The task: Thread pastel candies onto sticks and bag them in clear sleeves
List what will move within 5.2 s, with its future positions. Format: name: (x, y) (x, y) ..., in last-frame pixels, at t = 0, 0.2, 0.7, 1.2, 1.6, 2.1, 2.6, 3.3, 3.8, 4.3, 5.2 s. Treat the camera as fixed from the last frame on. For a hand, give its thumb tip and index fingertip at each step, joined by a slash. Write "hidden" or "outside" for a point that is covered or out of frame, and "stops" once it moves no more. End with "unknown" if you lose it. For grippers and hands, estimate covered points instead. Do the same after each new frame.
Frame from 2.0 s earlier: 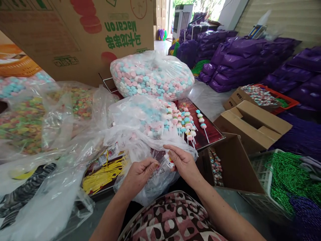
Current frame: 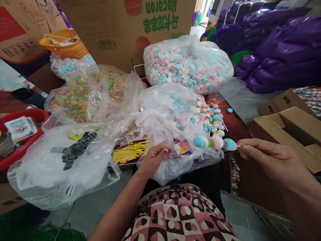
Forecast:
candy skewer with blue ends: (216, 143) (212, 146) (206, 156) (193, 155) (189, 142) (178, 141) (176, 138) (173, 145) (171, 139) (166, 144) (162, 146)
clear printed sleeve: (180, 149) (181, 150) (187, 156) (182, 153) (169, 129) (164, 128) (164, 125) (161, 126) (164, 127) (157, 131) (155, 132)
left hand: (168, 149)/(171, 155) (170, 150)/(174, 154) (179, 153)/(180, 154) (177, 145)/(178, 145) (176, 129)/(151, 101) (175, 126)/(177, 123) (182, 133)/(180, 127) (176, 131)/(180, 134) (182, 137)/(184, 141) (171, 131)/(173, 138) (168, 132)/(170, 137)
right hand: (242, 147)/(236, 145) (241, 149)/(236, 147) (233, 157)/(232, 155) (216, 162)/(212, 160) (205, 156)/(200, 155) (191, 157)/(186, 159) (190, 157)/(184, 156) (187, 160)/(183, 167) (186, 158)/(182, 158) (183, 159)/(179, 161) (181, 160)/(177, 165)

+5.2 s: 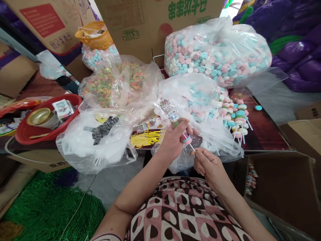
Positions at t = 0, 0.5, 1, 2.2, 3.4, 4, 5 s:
candy skewer with blue ends: (182, 131) (184, 130) (182, 131) (182, 126) (190, 116) (185, 119) (189, 131)
clear printed sleeve: (174, 118) (178, 118) (173, 119) (180, 122) (190, 117) (185, 121) (189, 131)
left hand: (187, 119)/(189, 125) (196, 131)/(196, 131) (188, 120)/(190, 128) (199, 134)/(197, 137) (194, 136)/(191, 146) (184, 134)/(185, 132) (186, 150)/(189, 157)
right hand: (196, 149)/(191, 154) (197, 147)/(192, 150) (195, 149)/(190, 147) (193, 147)/(192, 153) (196, 146)/(192, 150) (193, 147)/(189, 152) (192, 135)/(184, 127)

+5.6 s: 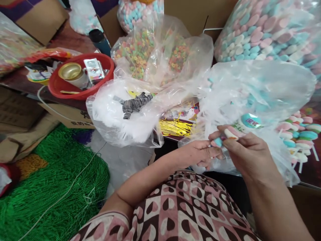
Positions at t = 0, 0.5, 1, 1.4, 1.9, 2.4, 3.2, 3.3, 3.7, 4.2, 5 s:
candy skewer with blue ends: (234, 133) (162, 100) (161, 101) (189, 108) (205, 104) (210, 111) (234, 126) (231, 122) (224, 114) (228, 117) (251, 135)
clear printed sleeve: (236, 131) (162, 99) (161, 100) (190, 106) (206, 102) (211, 109) (236, 124) (232, 121) (225, 112) (229, 115) (255, 133)
gold twist tie: hidden hidden hidden (189, 123) (199, 127) (202, 130) (214, 143) (214, 141) (214, 133) (214, 132) (222, 151)
left hand: (224, 148)/(219, 155) (167, 113)/(170, 121) (166, 113)/(168, 121) (189, 122)/(188, 128) (200, 120)/(198, 131) (203, 122)/(199, 133) (219, 137)/(211, 151) (217, 134)/(211, 148) (214, 125)/(210, 141) (224, 135)/(216, 141) (228, 142)/(219, 155)
right hand: (222, 139)/(222, 135) (185, 116)/(178, 115) (181, 115)/(181, 117) (191, 124)/(190, 124) (204, 128)/(199, 127) (206, 130)/(202, 129) (215, 140)/(211, 141) (215, 137)/(213, 139) (214, 136)/(212, 136) (221, 137)/(219, 140) (225, 145)/(218, 139)

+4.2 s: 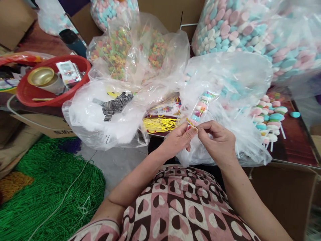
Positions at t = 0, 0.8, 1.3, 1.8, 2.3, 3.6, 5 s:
candy skewer with blue ends: (202, 108) (221, 123) (206, 113) (203, 109) (201, 108) (209, 117) (224, 120)
clear printed sleeve: (203, 106) (224, 121) (207, 111) (204, 108) (201, 107) (210, 116) (225, 119)
gold twist tie: (192, 125) (199, 142) (197, 132) (196, 125) (195, 127) (202, 133) (198, 130)
left hand: (199, 127)/(195, 133) (202, 133)/(197, 146) (198, 124)/(196, 138) (195, 119)/(193, 134) (194, 119)/(191, 133) (201, 126)/(196, 134) (198, 130)/(199, 124)
right hand: (199, 129)/(197, 132) (200, 135)/(196, 131) (197, 128)/(197, 131) (199, 127)/(197, 129) (199, 127)/(195, 127) (207, 129)/(206, 131) (197, 131)/(201, 137)

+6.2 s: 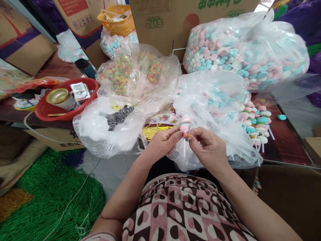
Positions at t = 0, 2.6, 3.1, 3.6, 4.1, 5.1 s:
clear printed sleeve: hidden (169, 115) (203, 138) (219, 142) (217, 147) (222, 140)
left hand: (184, 131)/(187, 137) (165, 114)/(166, 117) (199, 141)/(195, 144) (214, 143)/(207, 143) (213, 140)/(202, 149) (214, 137)/(204, 146)
right hand: (188, 136)/(187, 137) (215, 160)/(211, 157) (205, 142)/(204, 136) (227, 142)/(225, 150) (228, 140)/(223, 155) (289, 125)/(272, 128)

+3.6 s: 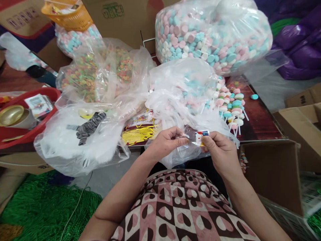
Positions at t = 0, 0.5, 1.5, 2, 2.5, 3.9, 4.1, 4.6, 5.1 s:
clear printed sleeve: (196, 137) (194, 142) (199, 134) (192, 132) (191, 131) (186, 133) (191, 135) (190, 137) (190, 133)
candy skewer with pink ends: hidden hidden (247, 100) (240, 98) (250, 102) (215, 140) (217, 143) (214, 144) (212, 139)
left hand: (190, 140)/(184, 140) (189, 136)/(180, 147) (190, 132)/(183, 142) (186, 132)/(185, 134) (182, 129)/(182, 131) (178, 130)/(181, 130) (181, 134)/(184, 134) (179, 135)/(180, 135) (179, 133)/(181, 133)
right hand: (203, 135)/(203, 143) (203, 134)/(202, 149) (257, 108)/(245, 112) (249, 111)/(241, 113) (259, 112)/(250, 116) (248, 156)/(236, 152) (255, 157)/(243, 154) (251, 157)/(241, 154) (246, 156)/(237, 153)

